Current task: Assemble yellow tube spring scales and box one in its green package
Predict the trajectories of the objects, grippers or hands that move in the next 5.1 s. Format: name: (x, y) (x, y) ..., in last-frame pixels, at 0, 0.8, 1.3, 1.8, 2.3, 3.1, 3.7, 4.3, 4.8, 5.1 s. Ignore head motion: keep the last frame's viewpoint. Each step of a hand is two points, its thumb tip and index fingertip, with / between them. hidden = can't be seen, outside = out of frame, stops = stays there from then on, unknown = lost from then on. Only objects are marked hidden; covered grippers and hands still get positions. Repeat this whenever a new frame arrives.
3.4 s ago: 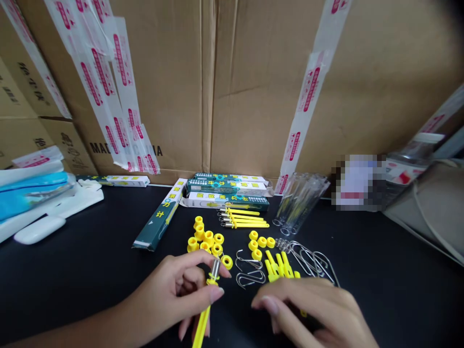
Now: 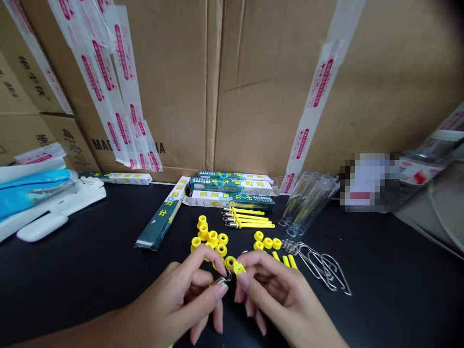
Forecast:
yellow rod with metal spring: (216, 284) (211, 289) (210, 302) (213, 294) (170, 336) (167, 337) (207, 296) (207, 300) (206, 304) (208, 307)
flat yellow plastic connector with hole: (241, 270) (257, 282) (261, 283) (260, 281) (260, 280) (263, 303) (258, 338) (271, 310) (270, 300) (264, 300)
left hand: (228, 280)/(220, 283) (228, 290)/(225, 280) (222, 304)/(229, 293) (225, 299)/(232, 285) (234, 286)/(228, 284) (236, 298)/(220, 273) (229, 300)/(227, 299) (231, 306)/(228, 303) (230, 309)/(226, 310) (229, 313)/(229, 312)
right hand: (232, 272)/(228, 277) (226, 279)/(227, 293) (232, 279)/(234, 300) (230, 281)/(230, 294) (228, 277)/(231, 292) (234, 290)/(219, 284) (253, 302)/(237, 305) (241, 292)/(233, 304) (228, 295)/(232, 306) (230, 299)/(237, 313)

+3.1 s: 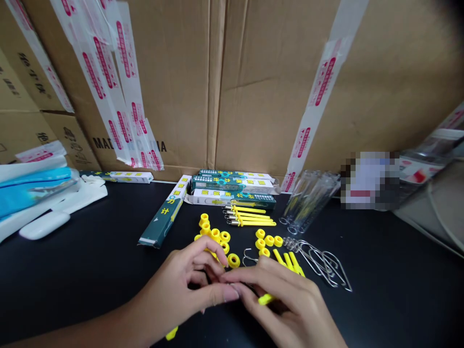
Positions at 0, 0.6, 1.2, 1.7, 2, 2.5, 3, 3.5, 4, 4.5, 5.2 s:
yellow rod with metal spring: (173, 333) (210, 293) (211, 297) (210, 300) (211, 304) (212, 306) (213, 307) (210, 301) (211, 300) (212, 302) (213, 296)
flat yellow plastic connector with hole: (266, 300) (263, 333) (274, 306) (273, 297) (267, 296) (272, 289) (274, 287) (277, 280) (278, 288) (272, 292) (277, 283)
left hand: (240, 294)/(223, 270) (232, 296)/(230, 296) (234, 302)/(231, 300) (234, 305)/(230, 307) (232, 309)/(232, 309) (234, 308)/(233, 312) (231, 302)/(229, 315) (228, 299)/(230, 301) (231, 295)/(228, 298) (231, 296)/(238, 289) (236, 298)/(233, 297)
right hand: (238, 286)/(222, 281) (257, 298)/(240, 301) (244, 289)/(237, 300) (232, 291)/(236, 303) (233, 296)/(241, 309) (230, 297)/(247, 308) (234, 294)/(250, 306) (239, 269)/(245, 297) (225, 286)/(236, 297) (230, 285)/(236, 298) (229, 281)/(239, 293)

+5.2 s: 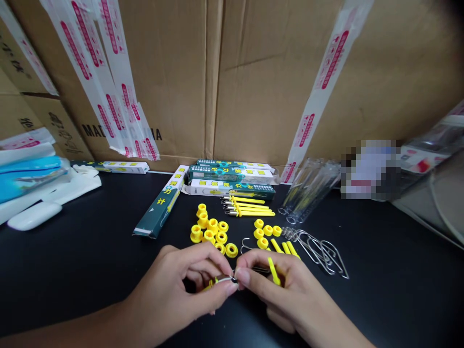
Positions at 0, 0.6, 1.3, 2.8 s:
yellow rod with metal spring: (210, 285) (209, 285) (207, 280) (200, 283)
flat yellow plastic connector with hole: (275, 273) (272, 273) (276, 273) (280, 281)
left hand: (233, 287)/(230, 286) (230, 283)/(232, 285) (226, 277)/(228, 279) (225, 271)/(239, 279)
right hand: (226, 271)/(236, 282) (231, 262)/(238, 284) (231, 263)/(235, 284) (228, 279)/(223, 276)

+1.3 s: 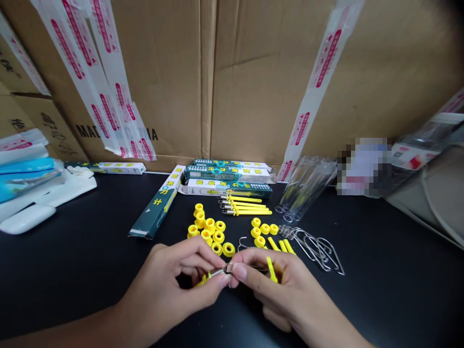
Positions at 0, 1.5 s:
left hand: (223, 276)/(225, 279) (222, 270)/(236, 278)
right hand: (227, 262)/(232, 283) (224, 278)/(220, 276)

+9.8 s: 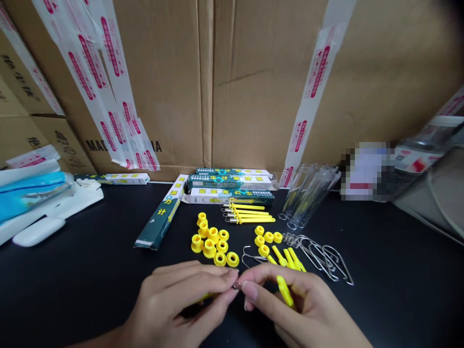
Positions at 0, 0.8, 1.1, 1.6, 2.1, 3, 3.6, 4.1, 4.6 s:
yellow rod with metal spring: (204, 298) (192, 298) (199, 299) (204, 324) (201, 321) (206, 311) hidden hidden hidden
flat yellow plastic connector with hole: (286, 292) (292, 306) (295, 311) (294, 301) (289, 299) (282, 301) (280, 316) (282, 305) (277, 304)
left hand: (226, 281)/(239, 290) (221, 284)/(241, 289) (231, 295)/(245, 285) (236, 289)/(232, 274) (242, 272)/(236, 277) (224, 296)/(228, 304) (235, 298)/(241, 323) (234, 295)/(235, 322) (232, 294)/(234, 322)

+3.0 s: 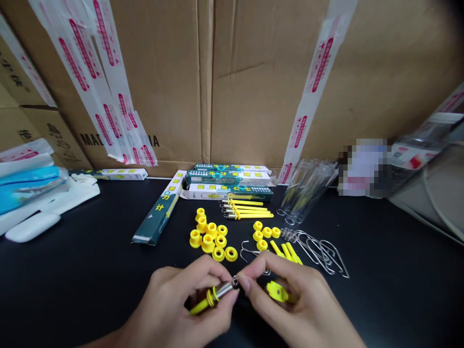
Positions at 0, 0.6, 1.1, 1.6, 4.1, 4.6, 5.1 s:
yellow rod with metal spring: (204, 304) hidden hidden hidden hidden hidden (212, 278)
flat yellow plastic connector with hole: (280, 293) (278, 308) (279, 297) (274, 296) hidden hidden (249, 278)
left hand: (222, 289)/(227, 296) (234, 291)/(239, 315) (232, 288)/(233, 314) (231, 287)/(233, 314) unknown
right hand: (241, 276)/(239, 294) (238, 281)/(239, 301) (233, 287)/(231, 299) (231, 287)/(234, 301) unknown

